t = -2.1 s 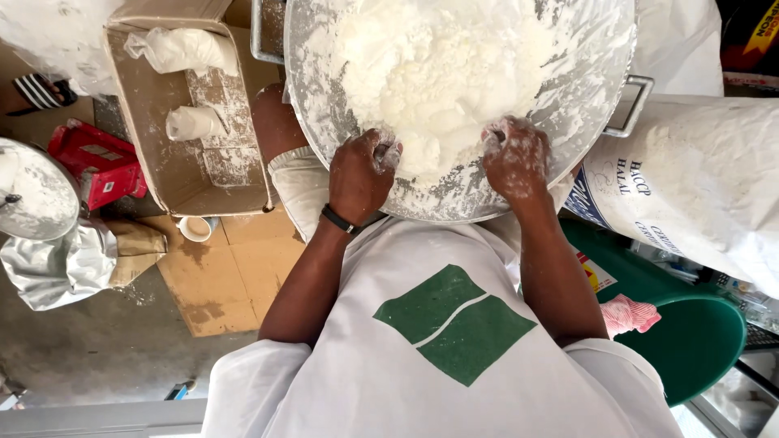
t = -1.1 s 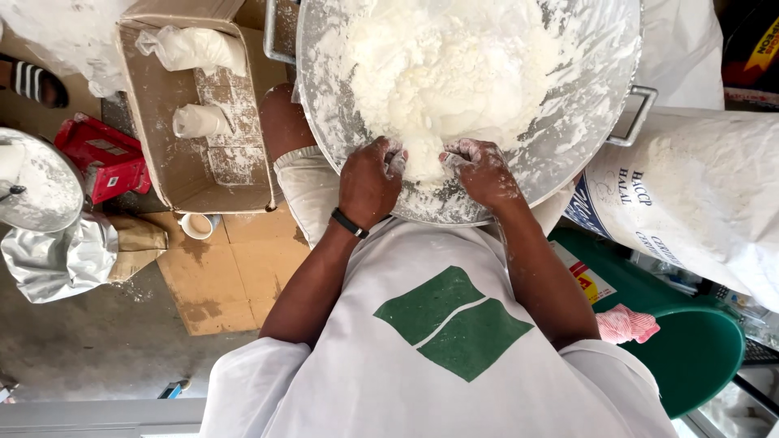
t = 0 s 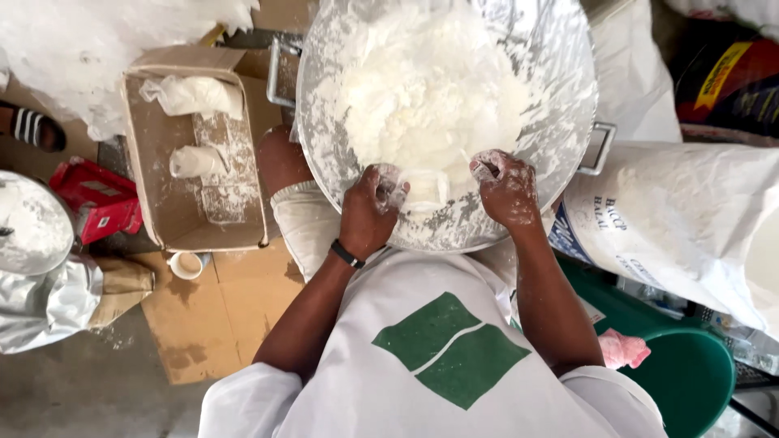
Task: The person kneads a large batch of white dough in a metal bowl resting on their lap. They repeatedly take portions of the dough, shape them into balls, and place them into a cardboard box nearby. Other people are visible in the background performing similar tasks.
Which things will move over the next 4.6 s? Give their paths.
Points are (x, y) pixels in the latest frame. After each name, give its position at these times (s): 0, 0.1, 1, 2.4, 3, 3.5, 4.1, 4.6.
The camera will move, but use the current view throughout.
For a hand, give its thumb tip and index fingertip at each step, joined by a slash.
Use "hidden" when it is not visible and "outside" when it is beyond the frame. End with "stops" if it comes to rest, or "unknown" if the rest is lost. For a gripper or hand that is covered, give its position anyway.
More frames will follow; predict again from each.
small powder-coated spoon: (460, 155) (453, 150) (456, 167) (408, 145) (453, 161) (423, 161) (438, 151) (457, 187)
left hand: (405, 185)/(389, 186) (408, 188)/(389, 186) (402, 188)/(392, 193) (396, 196)/(392, 199) stops
right hand: (476, 162)/(477, 163) (474, 162)/(473, 164) (472, 176)/(476, 178) (442, 155)/(435, 152) (473, 171)/(477, 173) (451, 167)/(447, 163) (452, 157)/(452, 156) (479, 186)/(476, 183)

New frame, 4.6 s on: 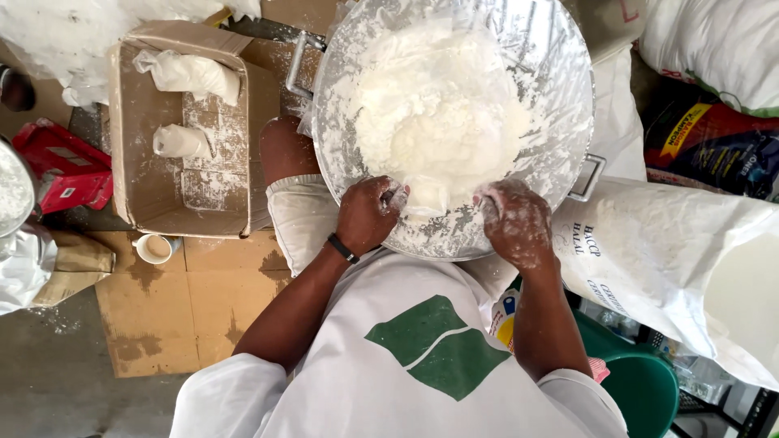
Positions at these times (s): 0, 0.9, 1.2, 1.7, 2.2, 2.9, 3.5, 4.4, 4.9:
small powder-coated spoon: (460, 195) (462, 196) (444, 173) (443, 189) (439, 165) (464, 181) (441, 177) (437, 175) (452, 162)
right hand: (482, 196)/(478, 194) (479, 198)/(478, 193) (467, 182)/(466, 183) (458, 197)/(459, 191) (464, 178)/(464, 179) (483, 187)/(484, 185) (466, 188)/(462, 186) (457, 181)/(454, 178) (465, 174)/(468, 177)

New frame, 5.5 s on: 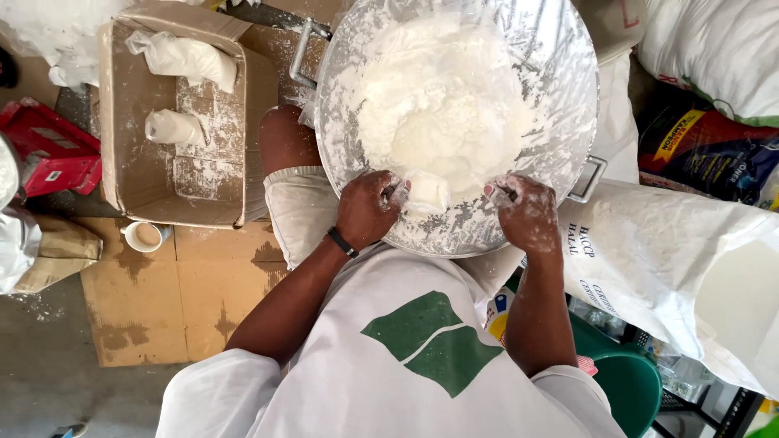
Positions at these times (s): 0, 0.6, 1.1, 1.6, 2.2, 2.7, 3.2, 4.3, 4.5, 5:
small powder-coated spoon: (472, 186) (421, 148) (461, 168) (435, 163) (432, 166) (461, 186) (441, 156) (441, 131) (454, 191) (472, 183)
right hand: (492, 190)/(493, 185) (448, 165)/(445, 164) (481, 178)/(481, 180) (469, 180)/(464, 179) (447, 172)/(444, 175) (484, 186)/(478, 183) (457, 166)/(457, 166) (460, 153)/(461, 153) (472, 195)/(470, 191) (459, 211)/(462, 209)

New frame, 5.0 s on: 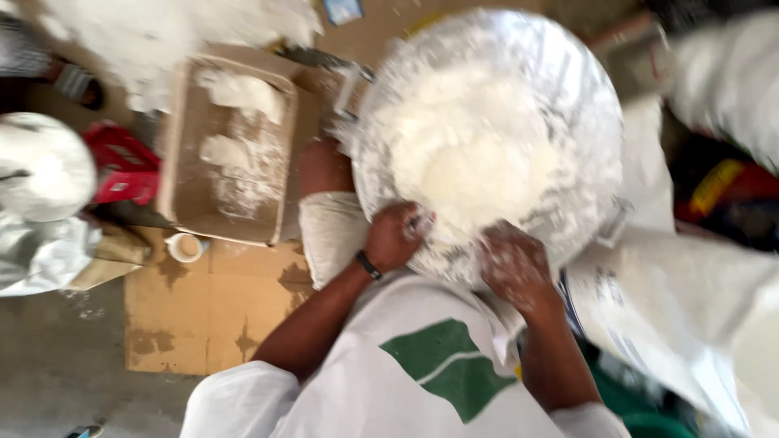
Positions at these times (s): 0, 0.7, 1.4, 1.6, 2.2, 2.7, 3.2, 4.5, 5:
small clear plastic bag of white powder: (450, 227) (449, 223) (449, 217) (442, 209) (448, 223) (448, 224) (463, 212) (469, 215) (470, 214)
small powder-coated spoon: (497, 217) (518, 211) (485, 173) (485, 179) (485, 203) (482, 197) (479, 192) hidden (494, 194)
left hand: (429, 223)/(422, 220) (430, 215)/(418, 223) (430, 210)/(419, 219) (422, 210)/(417, 194) (431, 213)/(419, 226) (439, 222)/(428, 229) (455, 220)/(437, 233) (454, 222)/(443, 232) (446, 228)/(451, 222)
right hand: (484, 241)/(487, 240) (539, 219)/(546, 204) (505, 192)/(518, 178) (510, 211)/(500, 198) (495, 222)/(502, 220) (471, 226)/(477, 223) (483, 222)/(489, 206) (498, 236)/(485, 223) (483, 219)/(496, 226)

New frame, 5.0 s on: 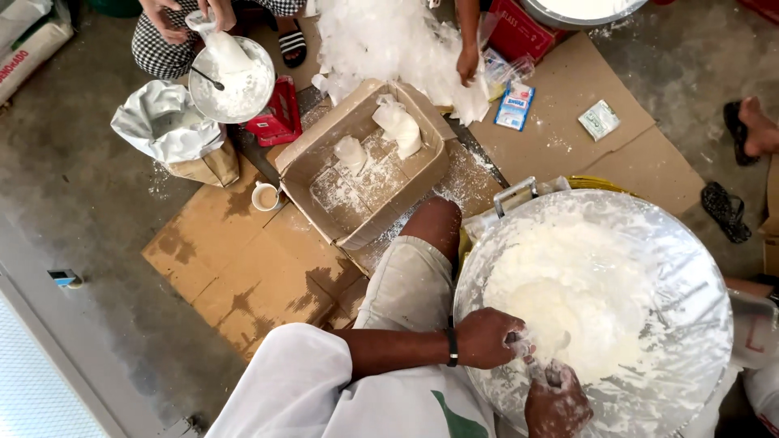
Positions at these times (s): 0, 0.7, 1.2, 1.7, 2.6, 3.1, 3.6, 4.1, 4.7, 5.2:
small clear plastic bag of white powder: (533, 349) (535, 346) (534, 346) (518, 345) (523, 355) (527, 349) (514, 342) (527, 352) (523, 348) (521, 348)
small powder-coated spoon: (561, 347) (561, 341) (563, 340) (571, 357) (577, 356) (594, 365) (578, 355) (595, 363) stops
left hand: (513, 349)/(517, 345) (520, 344)/(519, 333) (523, 341)/(503, 344) (499, 329)/(502, 319) (509, 341)/(511, 334) (504, 323)/(511, 325) (497, 316)/(504, 316) (512, 341)/(518, 328) (508, 334)/(510, 329) (501, 321)/(512, 324)
right hand: (537, 361)/(545, 375) (542, 370)/(535, 386) (542, 358)/(547, 357) (538, 390)/(547, 380) (544, 362)/(550, 377) (552, 361)/(550, 368) (543, 368)/(546, 361) (549, 363)/(552, 367) (546, 356)/(551, 366) (549, 364)/(561, 374)

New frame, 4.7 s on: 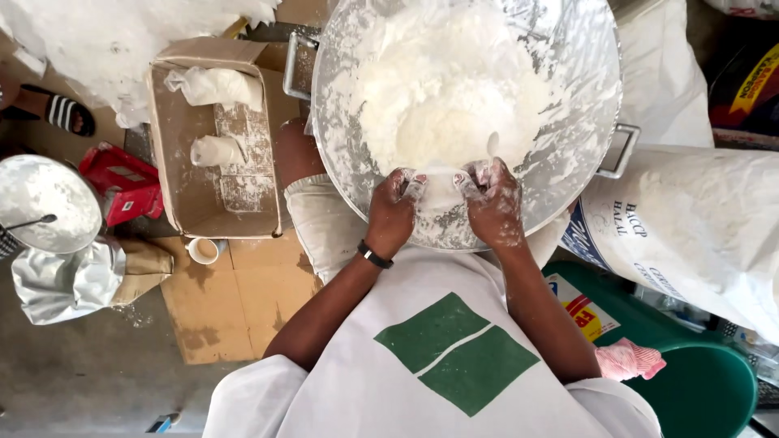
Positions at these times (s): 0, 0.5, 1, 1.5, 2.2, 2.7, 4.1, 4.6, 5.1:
small powder-coated spoon: (493, 148) (492, 151) (494, 145) (478, 137) (449, 129) (453, 162) (464, 195) (443, 133) (453, 157)
left hand: (416, 190)/(418, 181) (402, 184)/(418, 175) (407, 181)/(398, 169) (418, 218)/(427, 200) (397, 183)/(382, 187) (405, 192)/(394, 201) (406, 198)/(398, 208) stops
right hand: (460, 176)/(472, 179) (463, 182)/(477, 182) (467, 180)/(472, 183) (481, 166)/(479, 161) (462, 138)/(463, 137) (481, 173)/(475, 173) (482, 200)/(482, 194) (457, 140)/(458, 142) (479, 173)/(477, 172)

